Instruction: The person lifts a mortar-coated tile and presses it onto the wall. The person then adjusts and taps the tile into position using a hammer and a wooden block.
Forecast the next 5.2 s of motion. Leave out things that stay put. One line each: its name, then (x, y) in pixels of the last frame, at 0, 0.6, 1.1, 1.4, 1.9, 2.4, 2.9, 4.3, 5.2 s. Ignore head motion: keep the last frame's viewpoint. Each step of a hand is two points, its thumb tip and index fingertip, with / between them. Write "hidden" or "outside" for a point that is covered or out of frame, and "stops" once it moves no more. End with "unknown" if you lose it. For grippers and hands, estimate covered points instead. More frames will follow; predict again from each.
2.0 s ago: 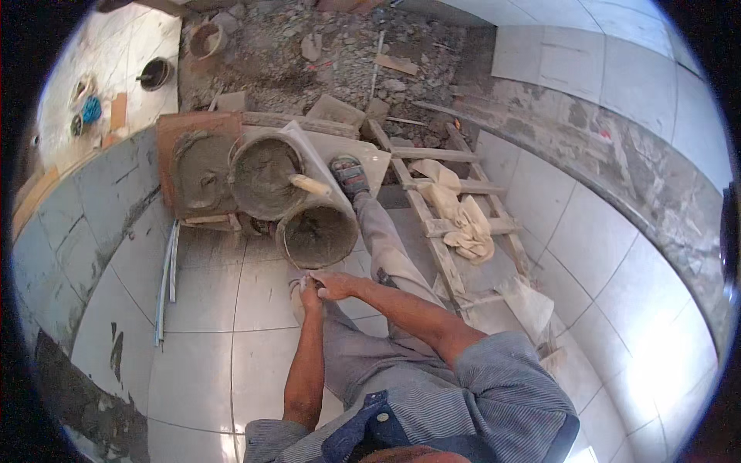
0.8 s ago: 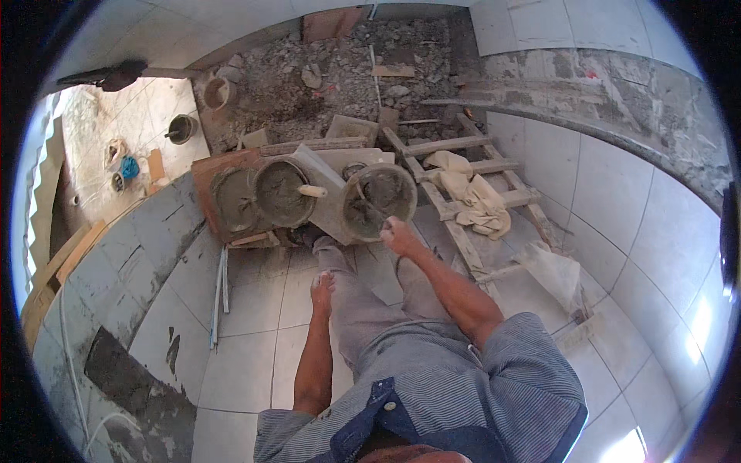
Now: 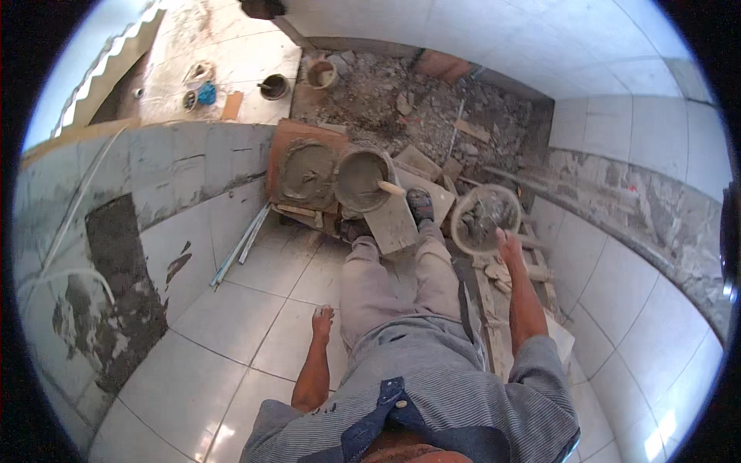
mortar bucket: (485, 219) (498, 266) (471, 266) (453, 267) (436, 265) (452, 224) (451, 208) hidden hidden
left hand: (328, 305)/(330, 305) (284, 306)/(287, 306) (278, 292)/(282, 290) (270, 287)/(273, 286) (277, 293)/(279, 290) (316, 306)/(321, 303) (336, 294)/(341, 293) (342, 217)/(343, 221) (333, 210)/(339, 211)
right hand: (497, 231)/(503, 233) (532, 267)/(537, 273) (503, 281)/(511, 288) (479, 276)/(488, 278) (451, 276)/(465, 275) (462, 245)/(473, 242) (471, 235)/(471, 230) (341, 134)/(339, 128) (338, 134)/(338, 126)

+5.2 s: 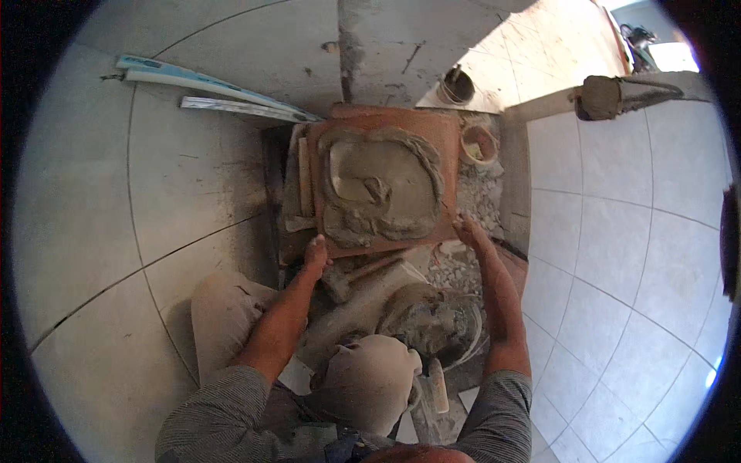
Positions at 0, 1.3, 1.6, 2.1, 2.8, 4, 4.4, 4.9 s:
mortar-coated tile: (381, 185) (426, 188) (475, 241) (566, 388) hidden (198, 10) (184, 3) outside
left hand: (321, 235)/(318, 238) (306, 238)/(311, 230) (175, 409)/(239, 350) unknown
right hand: (453, 223)/(460, 216) (551, 246)/(533, 247) (607, 374)/(580, 373) unknown

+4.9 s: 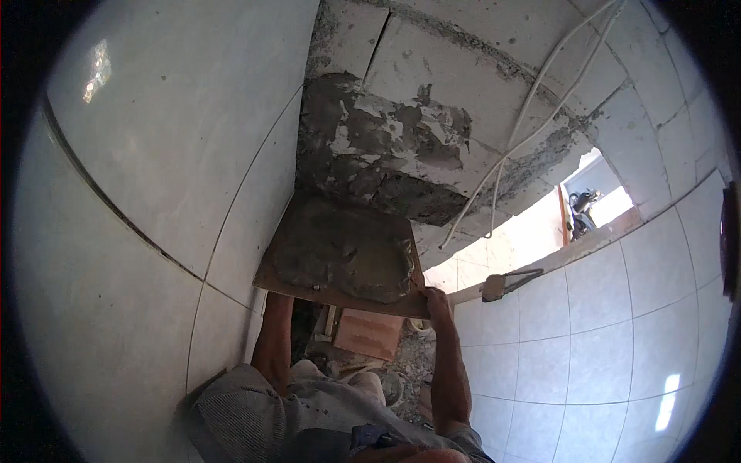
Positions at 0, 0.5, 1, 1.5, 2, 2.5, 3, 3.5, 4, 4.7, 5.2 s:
mortar-coated tile: (344, 253) (347, 236) (354, 231) (354, 232) (361, 215) (372, 188) (373, 185) (375, 175) (366, 173) stops
white hanging cable: (507, 155) (507, 155) (507, 155) (501, 154) (540, 158) (526, 166) (544, 196) (522, 132) stops
right hand: (423, 292)/(419, 291) (443, 268)/(437, 262) (449, 259)/(445, 261) (446, 231)/(446, 234) (480, 246)/(485, 228) (488, 241)/(490, 242) (489, 246)/(491, 250) (470, 156)/(472, 156) (453, 154)/(457, 156) (460, 152)/(464, 155) (449, 146)/(452, 149)

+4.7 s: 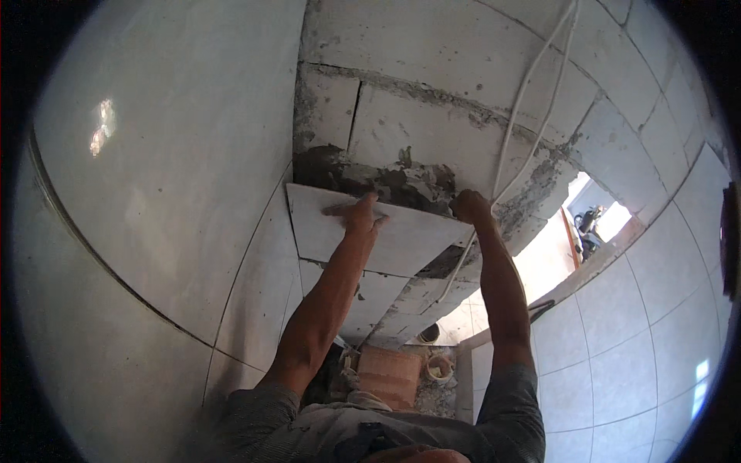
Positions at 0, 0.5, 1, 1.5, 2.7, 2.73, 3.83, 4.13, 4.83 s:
mortar-coated tile: (373, 233) (370, 230) (364, 224) (372, 217) (376, 217) (380, 218) (382, 219) (381, 220) (374, 219)
left hand: (380, 193)/(371, 193) (383, 191)/(368, 198) (384, 205)/(351, 211) (371, 245)/(335, 250) (330, 217)/(342, 221) (334, 217)/(345, 222) (355, 175)/(350, 157) (352, 195)/(346, 172) (352, 182)/(349, 161)
right hand: (461, 202)/(466, 205) (446, 201)/(450, 203) (435, 201)/(437, 194) (432, 196)/(432, 186) (453, 210)/(458, 203) (459, 216)/(465, 209) (453, 212)/(458, 208) (454, 214)/(459, 209) (443, 229)/(448, 222)

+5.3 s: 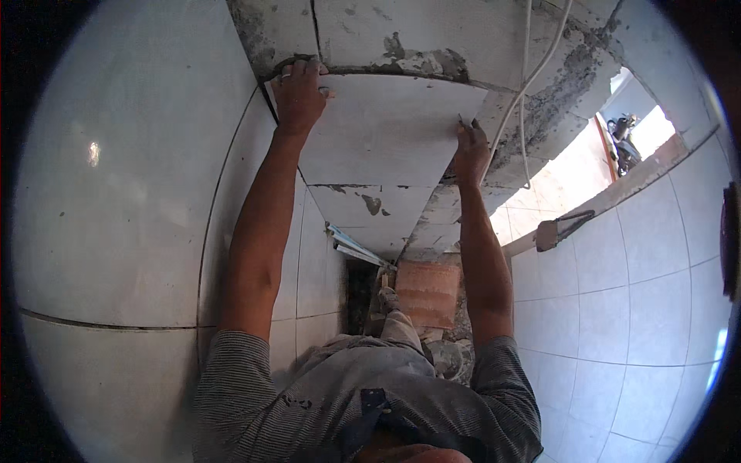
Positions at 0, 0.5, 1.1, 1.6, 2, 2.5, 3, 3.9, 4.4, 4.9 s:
mortar-coated tile: (370, 130) (381, 127) (374, 131) (403, 128) (375, 126) (376, 125) (377, 126) (366, 131) (376, 134) (380, 132)
left hand: (330, 91)/(318, 69) (332, 91)/(321, 66) (314, 96)/(303, 74) (343, 87)/(333, 64) (320, 94)/(309, 73) (315, 92)/(305, 73) (318, 92)/(307, 73) (312, 98)/(299, 78) (325, 98)/(314, 78) (326, 95)/(315, 73)
right hand: (462, 130)/(470, 124) (428, 200)/(427, 194) (424, 199)/(427, 193) (430, 196)/(436, 190) (415, 193)/(416, 191) (423, 191)/(421, 192) (421, 193)/(420, 192) (425, 189)/(416, 187) (429, 190)/(428, 192) (428, 193)/(428, 193)

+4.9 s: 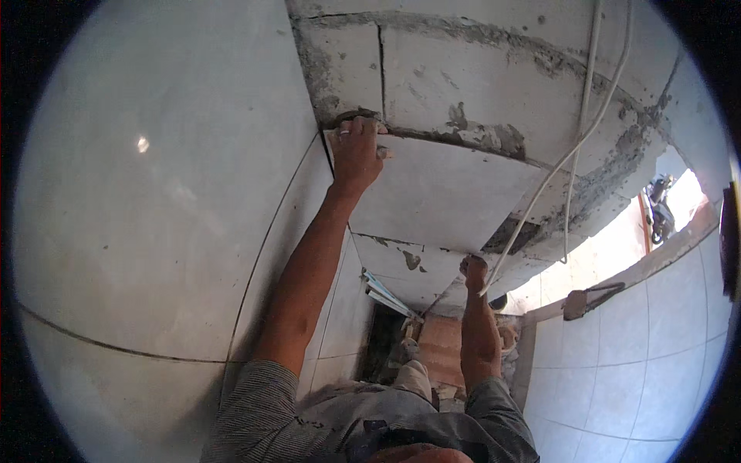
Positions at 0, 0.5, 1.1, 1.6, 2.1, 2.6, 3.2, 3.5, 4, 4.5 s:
mortar-coated tile: (431, 194) (451, 194) (430, 201) (430, 201) (425, 199) (431, 198) (424, 188) (430, 194) (432, 194) (429, 201)
left hand: (387, 154)/(379, 130) (418, 143)/(411, 123) (396, 148)/(386, 125) (389, 143)/(382, 127) (388, 144)/(379, 121) (385, 142)/(377, 114) (373, 137)/(361, 113) (387, 143)/(375, 118) (387, 140)/(376, 118) (393, 145)/(384, 127)
right hand: (467, 257)/(467, 258) (502, 307)/(500, 311) (467, 350)/(470, 347) (461, 405)/(465, 404) (441, 432)/(444, 431) (437, 426)/(440, 426) (429, 421)/(429, 421) (435, 423)/(438, 420) (439, 419)/(440, 417) (468, 377)/(463, 374)

